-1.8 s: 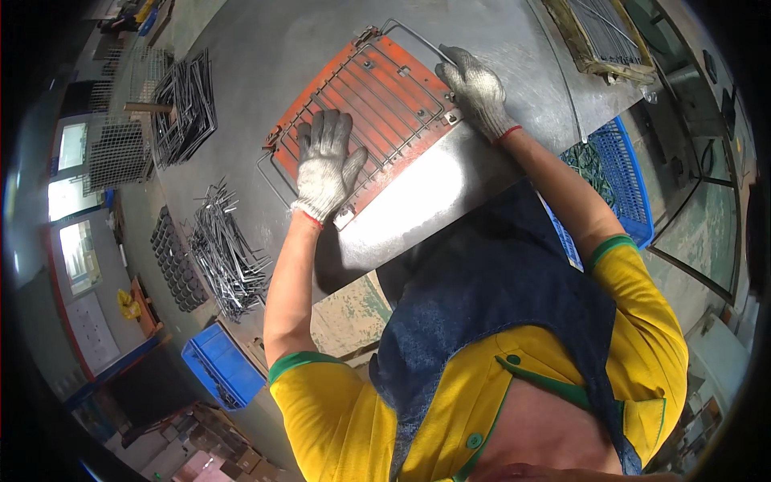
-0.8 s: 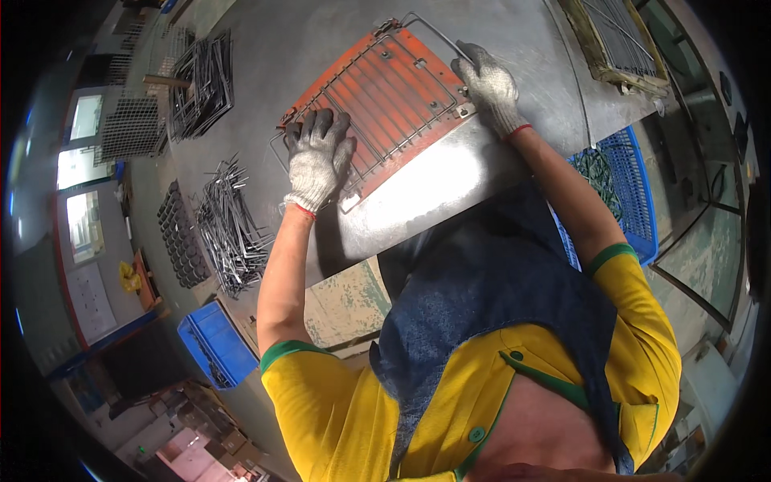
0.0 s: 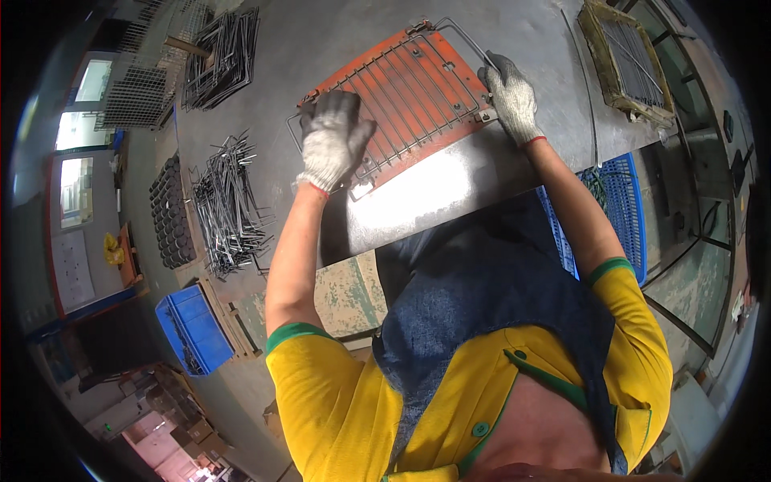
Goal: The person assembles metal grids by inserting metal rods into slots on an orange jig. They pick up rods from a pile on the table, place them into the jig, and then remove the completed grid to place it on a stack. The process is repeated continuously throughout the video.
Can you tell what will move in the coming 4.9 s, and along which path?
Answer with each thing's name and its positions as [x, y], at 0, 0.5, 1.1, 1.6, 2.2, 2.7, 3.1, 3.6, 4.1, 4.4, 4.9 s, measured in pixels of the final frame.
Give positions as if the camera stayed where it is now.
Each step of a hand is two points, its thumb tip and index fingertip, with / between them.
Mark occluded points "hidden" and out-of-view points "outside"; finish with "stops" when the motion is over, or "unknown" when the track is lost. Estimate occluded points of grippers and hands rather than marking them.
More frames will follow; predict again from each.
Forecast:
bent metal rod: hidden hidden hidden [359, 103] [447, 80] [447, 78] hidden hidden hidden hidden hidden
bent metal rod: hidden hidden hidden [266, 183] [266, 183] [266, 183] [266, 183] [266, 183] [272, 149] [279, 139] [283, 161]
left hand: [367, 123]/[350, 94] [246, 187]/[243, 189] [233, 181]/[235, 187] [359, 112]/[376, 107] [457, 93]/[470, 100] [457, 82]/[442, 68] [457, 87]/[443, 68] [300, 120]/[292, 118] [279, 147]/[270, 150] [285, 135]/[276, 143] [263, 172]/[257, 180]
right hand: [489, 69]/[488, 56] [495, 67]/[495, 55] [497, 68]/[496, 54] [504, 81]/[506, 57] [492, 103]/[478, 104] [473, 102]/[473, 107] [481, 98]/[490, 72] [494, 91]/[493, 75] stops

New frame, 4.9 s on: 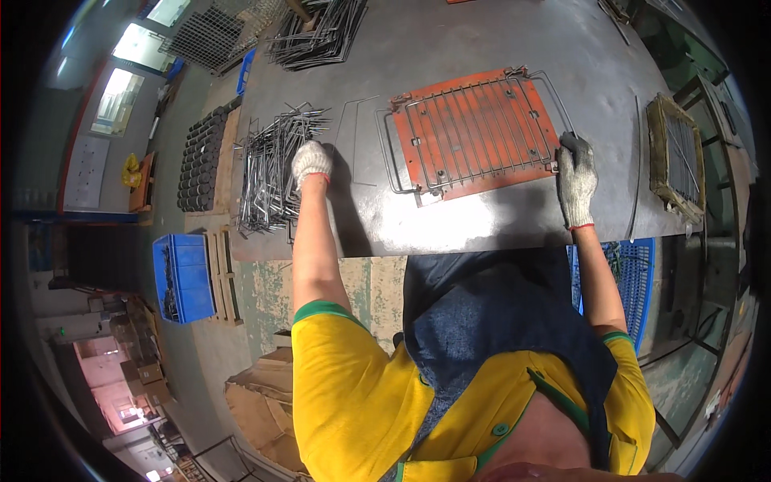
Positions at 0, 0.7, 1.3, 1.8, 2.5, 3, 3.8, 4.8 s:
bent metal rod: hidden [349, 169] [354, 204] [403, 191] [439, 136] [439, 120] [415, 148] hidden
bent metal rod: [337, 128] [328, 146] stops
left hand: [329, 145]/[319, 150] [357, 182]/[347, 191] [363, 244]/[357, 241] [428, 196]/[437, 201] [456, 162]/[461, 170] [448, 154]/[459, 155] [440, 145]/[434, 128] [426, 136]/[420, 120]
right hand: [566, 151]/[569, 138] [565, 150]/[568, 138] [567, 150]/[569, 138] [486, 203]/[488, 168] [451, 195]/[455, 174] [456, 172]/[449, 158] [439, 189]/[438, 184] [441, 188]/[438, 175]

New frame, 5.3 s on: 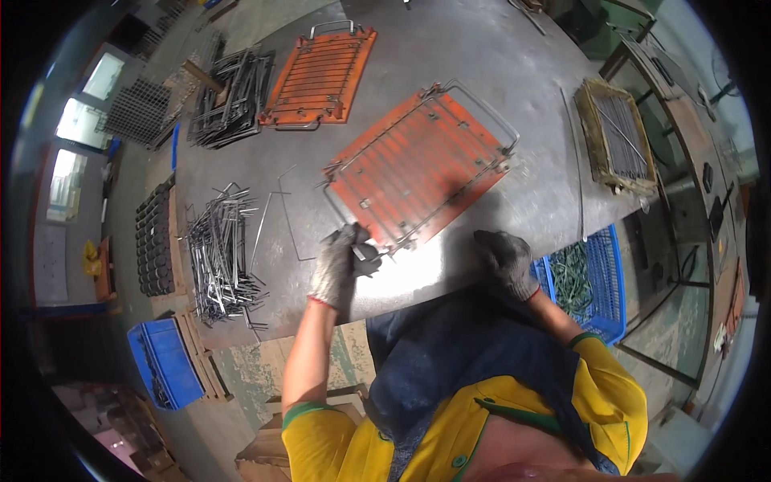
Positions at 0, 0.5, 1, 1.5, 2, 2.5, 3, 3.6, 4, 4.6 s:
orange jig with silver clamps: [417, 169] outside outside outside outside outside outside outside hidden hidden
orange jig with orange clamps: [319, 77] [319, 77] [313, 84] [357, 99] [408, 192] [402, 199] [407, 201] [398, 202] [409, 195] [409, 200]
bunch of straight metal rods: hidden hidden hidden hidden hidden [606, 130] [618, 120] [649, 111] [519, 208] [453, 241]
left hand: [353, 221]/[365, 228] [352, 109]/[361, 108] [307, 117]/[312, 114] [345, 145]/[352, 141] [351, 239]/[355, 254] [345, 241]/[350, 253] [330, 224]/[340, 229] [319, 227]/[326, 239] [382, 232]/[358, 207] [463, 255]/[464, 231]
right hand: [484, 249]/[479, 234] [483, 250]/[480, 234] [485, 253]/[479, 238] [479, 248]/[476, 235] [593, 141]/[591, 131] [597, 123]/[595, 120] [618, 122]/[616, 128] [647, 98]/[643, 100] [514, 221]/[501, 213] [459, 265]/[450, 255]

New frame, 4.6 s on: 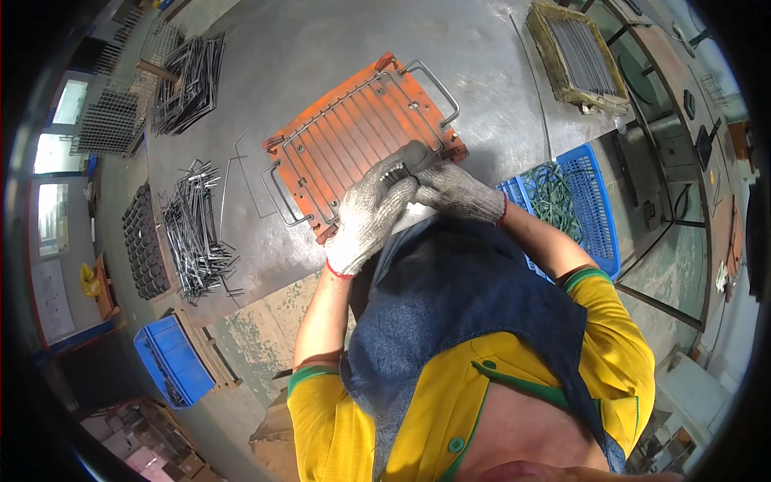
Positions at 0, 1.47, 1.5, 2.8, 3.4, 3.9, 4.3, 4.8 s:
bunch of straight metal rods: [398, 172] [381, 116] [381, 117] [384, 132] [366, 144] stops
left hand: [407, 184]/[407, 161] [379, 115]/[379, 123] [381, 118]/[379, 126] [413, 119]/[403, 94] [388, 152]/[383, 122] [372, 156]/[363, 127] [334, 185]/[328, 158] [397, 179]/[375, 148]
right hand: [410, 198]/[398, 188] [421, 132]/[380, 158] [420, 127]/[380, 156] [436, 110]/[439, 96] [436, 102]/[437, 93] [442, 95]/[443, 89] stops

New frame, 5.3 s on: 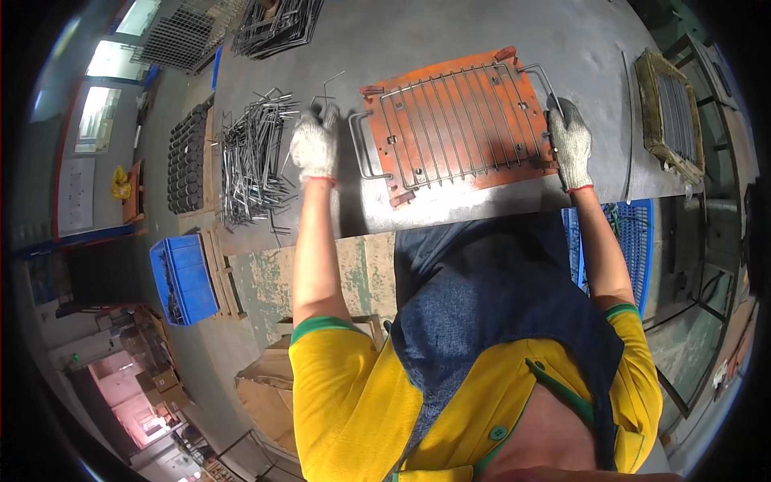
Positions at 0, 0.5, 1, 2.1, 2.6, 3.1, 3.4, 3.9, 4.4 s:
bent metal rod: [324, 118] [344, 162] [343, 206] [512, 113] hidden hidden hidden hidden hidden
bent metal rod: [293, 142] [293, 142] [293, 142] [293, 142] [293, 142] [308, 126] [338, 176] [355, 232] [402, 165]
left hand: [342, 110]/[329, 111] [350, 173]/[341, 181] [346, 221]/[356, 210] [521, 126]/[515, 100] [522, 126]/[515, 99] [313, 122]/[305, 120] [338, 164]/[326, 155] [344, 219]/[353, 208] [384, 128]/[369, 110]
right hand: [553, 109]/[553, 104] [553, 111]/[553, 105] [562, 110]/[561, 98] [536, 159]/[543, 147] [548, 147]/[553, 127] [552, 149]/[556, 129] [552, 146]/[556, 128] [550, 177]/[544, 158] [443, 181]/[429, 173]

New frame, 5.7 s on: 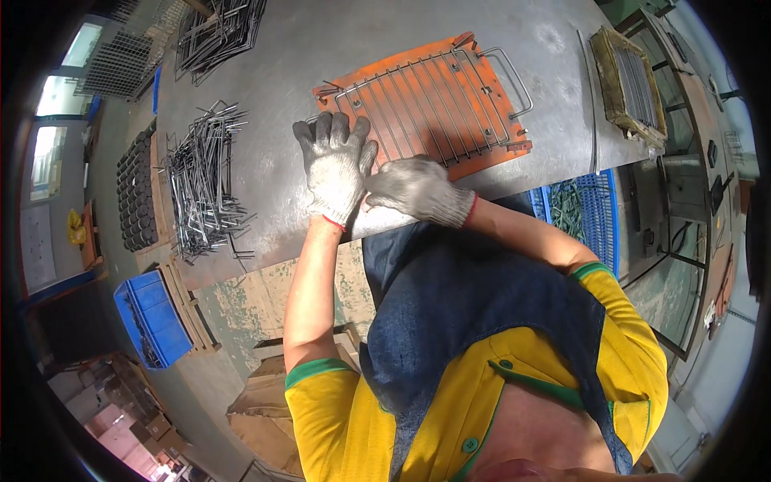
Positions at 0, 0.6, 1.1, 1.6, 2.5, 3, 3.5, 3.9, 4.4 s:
orange jig with silver clamps: hidden outside outside outside [352, 39] [362, 120] [383, 116] [401, 110] [423, 110]
orange jig with orange clamps: [419, 112] [426, 112] [485, 65] outside outside outside outside outside hidden
bunch of straight metal rods: [417, 113] [427, 112] [487, 64] outside outside outside hidden hidden hidden
bunch of straight metal rods: hidden hidden hidden hidden hidden [623, 77] [627, 69] [641, 68] [600, 76]
left hand: [371, 143]/[364, 126] [310, 154]/[316, 157] [396, 126]/[411, 140] [425, 78]/[413, 59] [322, 97]/[313, 88] [297, 190]/[273, 175] [300, 167]/[284, 154] [313, 151]/[296, 132] [346, 114]/[315, 95]
right hand: [369, 208]/[372, 188] [466, 174]/[454, 155] [491, 171]/[488, 160] [489, 160]/[487, 151] [550, 115]/[544, 105] [610, 73]/[611, 75] [628, 75]/[624, 79] [638, 72]/[636, 82] [592, 73]/[577, 72]

